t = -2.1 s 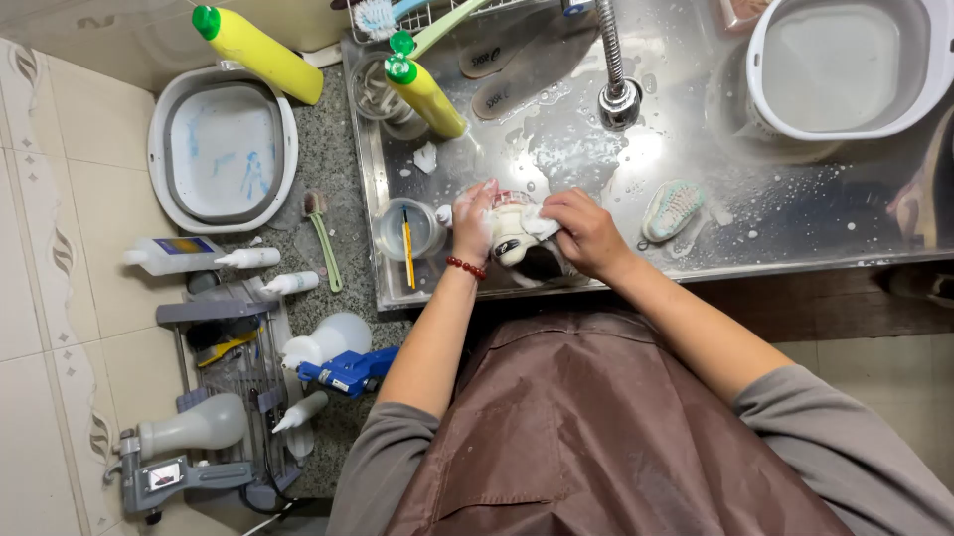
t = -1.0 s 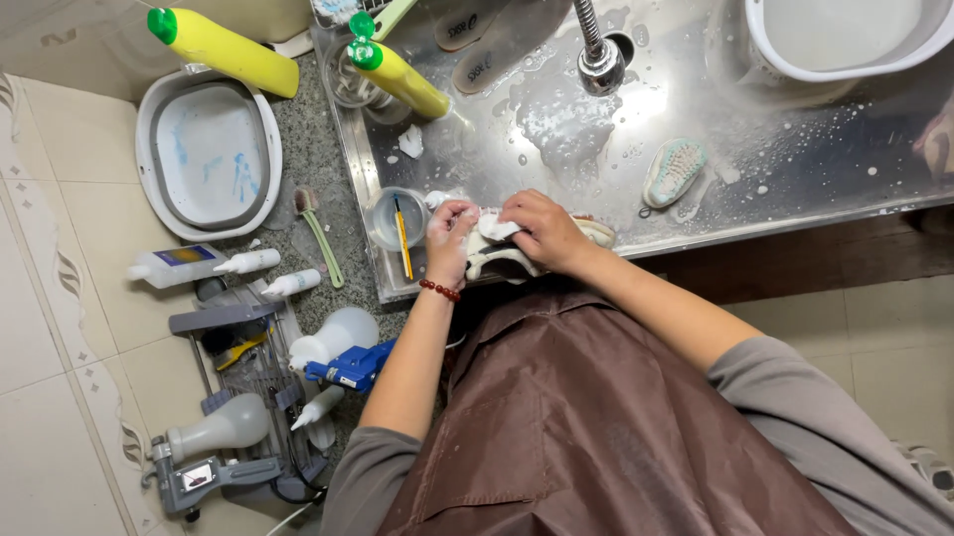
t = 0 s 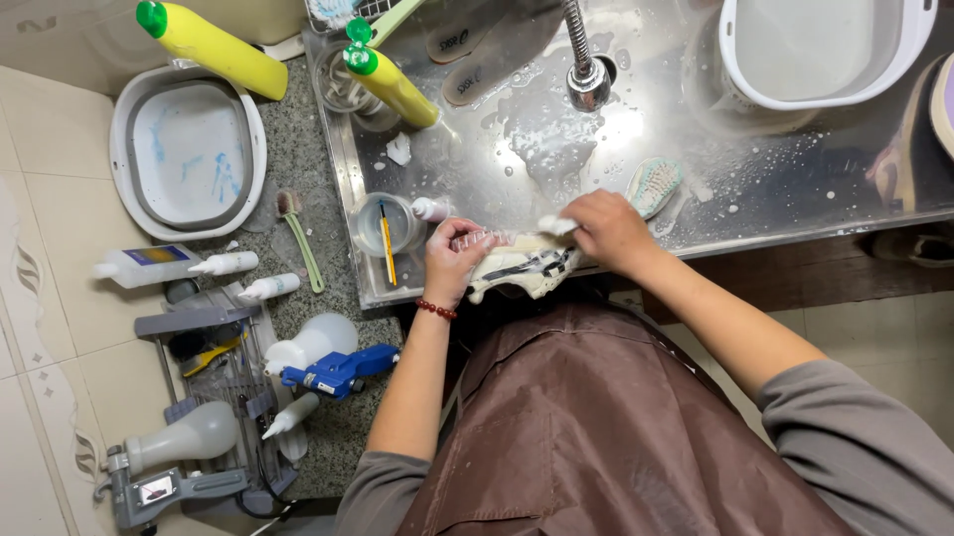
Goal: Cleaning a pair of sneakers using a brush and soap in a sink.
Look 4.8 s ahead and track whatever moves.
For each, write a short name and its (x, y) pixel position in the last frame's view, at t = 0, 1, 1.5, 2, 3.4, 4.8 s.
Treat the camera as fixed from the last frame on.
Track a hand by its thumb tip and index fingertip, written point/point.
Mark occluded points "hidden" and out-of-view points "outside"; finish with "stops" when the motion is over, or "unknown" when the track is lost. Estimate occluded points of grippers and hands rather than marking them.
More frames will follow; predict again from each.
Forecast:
cream sneaker with black stripes: (522, 265) (517, 263) (525, 261) (540, 258) (542, 257) (530, 262)
white cleaning sponge: (556, 226) (539, 248) (558, 239) (594, 219) (631, 206) (594, 233)
left hand: (490, 241)/(479, 233) (496, 228)/(481, 228) (496, 226)/(482, 226) (493, 228)/(479, 231) (507, 241)/(482, 245) (518, 242)/(508, 259)
right hand: (576, 229)/(565, 218) (558, 250)/(544, 239) (576, 241)/(564, 232) (613, 225)/(606, 216) (630, 201)/(637, 194) (617, 234)/(603, 229)

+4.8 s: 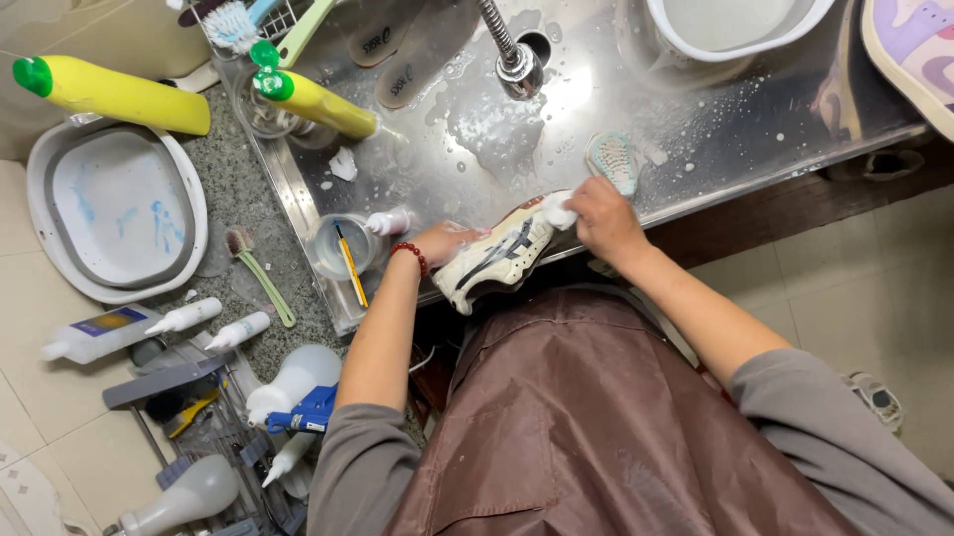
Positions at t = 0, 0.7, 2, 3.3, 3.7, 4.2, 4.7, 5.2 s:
cream sneaker with black stripes: (504, 252) (504, 257) (511, 256) (510, 254) (507, 263) (507, 262) (508, 263) (497, 271)
white cleaning sponge: (560, 213) (552, 207) (567, 193) (559, 202) (532, 222) (531, 224) (530, 226) (499, 247)
right hand: (584, 210)/(569, 208) (570, 204)/(560, 202) (580, 209)/(579, 192) (572, 202)/(558, 191) (549, 227)/(534, 214) (544, 222)/(530, 218) (536, 233)/(520, 228) (514, 250)/(491, 239)

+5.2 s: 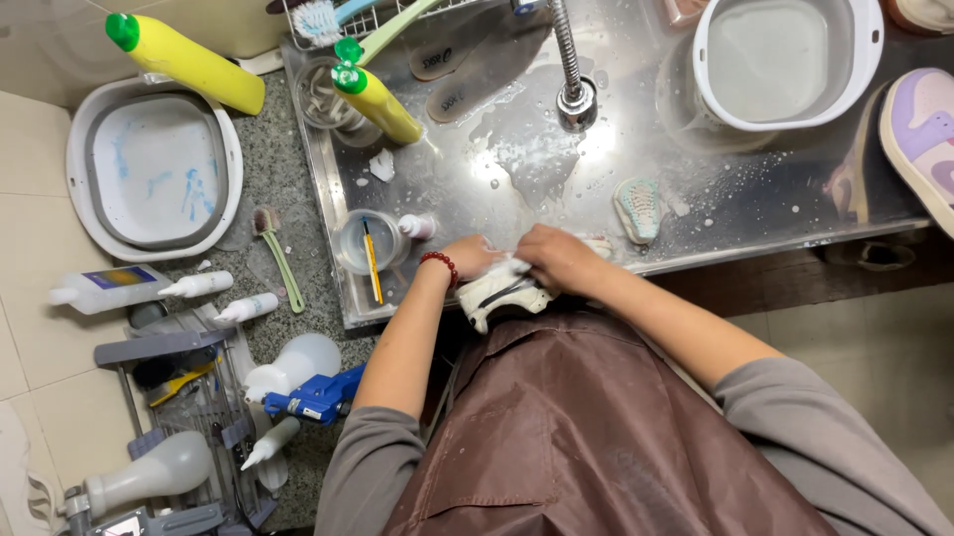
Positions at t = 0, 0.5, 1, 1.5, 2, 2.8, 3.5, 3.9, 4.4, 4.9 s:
cream sneaker with black stripes: (505, 290) (517, 272) (514, 271) (515, 266) (544, 253) (544, 245) (534, 250) (533, 255) (539, 258) (543, 255)
white cleaning sponge: (514, 265) (600, 235) (605, 229) (605, 209) (607, 215) (611, 197) (567, 200) (559, 213) (565, 214) (575, 213)
left hand: (510, 256)/(490, 265) (503, 254)/(484, 267) (490, 254)/(473, 260) (544, 215)/(548, 228) (544, 248)/(576, 198) (524, 235)/(564, 191) (521, 197)/(545, 188) (520, 186)/(549, 190) (536, 188)/(564, 177) (559, 191)/(577, 184)
right hand: (529, 270)/(508, 257) (598, 238)/(593, 227) (608, 233)/(603, 221) (595, 216)/(595, 207) (604, 220)/(601, 204) (605, 203)/(610, 184) (581, 211)/(571, 189) (585, 214)/(568, 192) (580, 209)/(567, 196) (591, 204)/(580, 191)

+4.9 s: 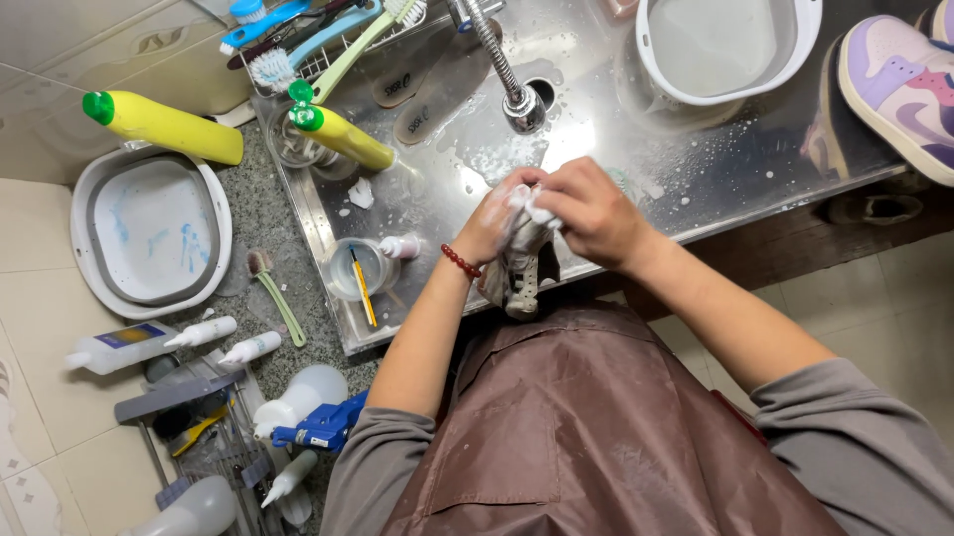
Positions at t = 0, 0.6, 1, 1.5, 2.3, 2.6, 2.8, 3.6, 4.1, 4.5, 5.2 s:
cream sneaker with black stripes: (522, 256) (526, 245) (484, 227) (483, 184) (594, 150) (632, 147) (638, 143) (632, 145) (616, 147) (542, 147) (490, 163)
white cleaning sponge: (540, 211) (549, 203) (573, 102) outside (680, 100) (746, 103) (755, 107) (744, 123) (722, 120) (655, 125) (589, 125)
left hand: (527, 193)/(546, 184) (526, 172)/(545, 167) (479, 187)/(468, 152) (424, 178)/(406, 167) (504, 140)/(524, 137) (532, 128)/(558, 123) (535, 119)/(563, 114) (541, 105)/(569, 105) (533, 114)/(543, 110) (462, 145)/(478, 145) (410, 189)/(419, 184)
right hand: (556, 201)/(540, 190) (555, 212)/(540, 208) (565, 118)/(561, 96) outside (681, 98)/(677, 84) (754, 96)/(746, 82) (763, 101)/(757, 87) (756, 119)/(749, 101) (729, 114)/(729, 97) (663, 120)/(654, 102) (598, 116)/(575, 115)

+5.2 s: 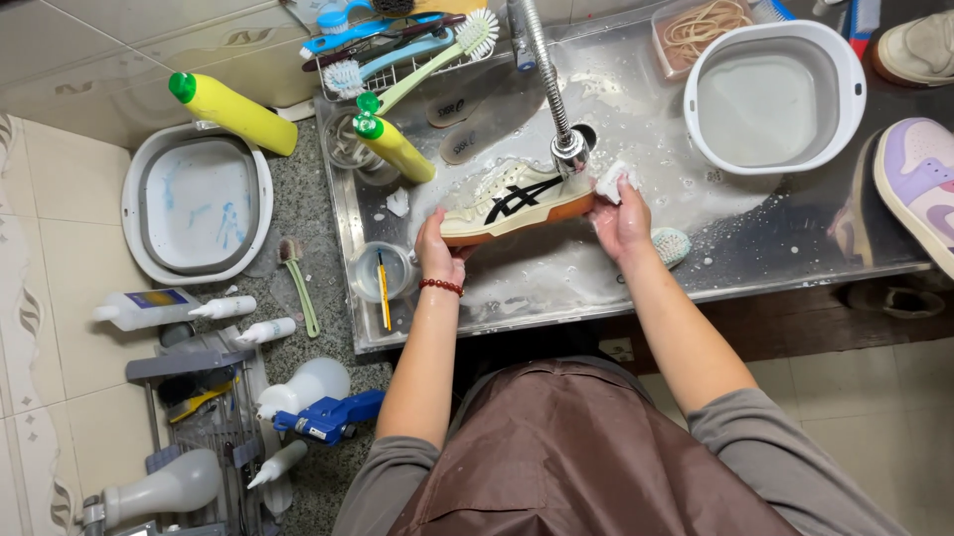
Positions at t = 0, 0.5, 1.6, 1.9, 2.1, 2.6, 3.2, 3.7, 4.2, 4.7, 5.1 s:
cream sneaker with black stripes: (516, 201) (484, 233) (465, 253) (465, 255) (465, 256) (465, 260) (466, 262) (461, 264) stops
white cleaning sponge: (614, 182) (587, 192) (563, 201) (571, 194) (562, 201) (562, 200) (561, 204) (563, 193) (571, 209) (560, 206) (563, 203)
left hand: (437, 212)/(446, 209) (411, 246)/(414, 238) (399, 273)/(397, 263) (399, 276)/(397, 266) (400, 276)/(398, 267) (400, 278)/(398, 269) (405, 279)/(404, 270) (401, 280)/(401, 272) (392, 285)/(391, 276) stops
right hand: (625, 175)/(603, 170) (601, 179)/(589, 170) (592, 182)/(574, 178) (603, 182)/(579, 173) (596, 180)/(562, 175) (594, 178)/(562, 170) (561, 183)/(567, 173) (571, 175)/(573, 180) (592, 180)/(555, 181) (577, 187)/(573, 177) (577, 163)/(567, 183)

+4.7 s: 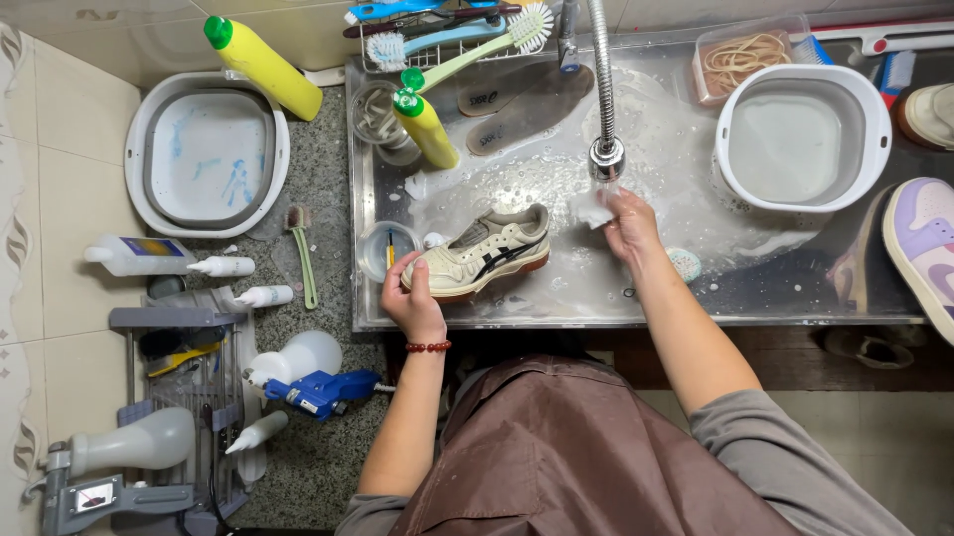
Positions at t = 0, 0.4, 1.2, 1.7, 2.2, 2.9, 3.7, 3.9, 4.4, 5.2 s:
cream sneaker with black stripes: (481, 253) (481, 254) (458, 267) (412, 277) (388, 264) (362, 275) (436, 238) (448, 242) (455, 233) (486, 228)
white cleaning sponge: (593, 208) (598, 206) (559, 207) (496, 250) (466, 285) stops
chrome flexible faucet sprayer: (607, 155) (607, 155) (607, 155) (607, 155) (608, 159) (471, 158) (555, 208) (562, 209) (558, 194) (592, 210)
left hand: (418, 262)/(417, 253) (419, 264)/(418, 255) (398, 285)/(395, 274) (345, 307)/(338, 292) (316, 305)/(311, 287) (281, 327)/(276, 311) (373, 257)/(361, 245) (386, 254)/(374, 241) (400, 247)/(388, 235) (435, 227)/(425, 217)
right hand: (606, 193)/(602, 183) (611, 170)/(597, 187) (560, 203)/(560, 191) (492, 244)/(496, 229) (595, 175)/(612, 149) (466, 148)/(472, 145) (549, 199)/(560, 202) (559, 204)/(567, 204) (552, 197)/(553, 192) (588, 208)/(585, 202)

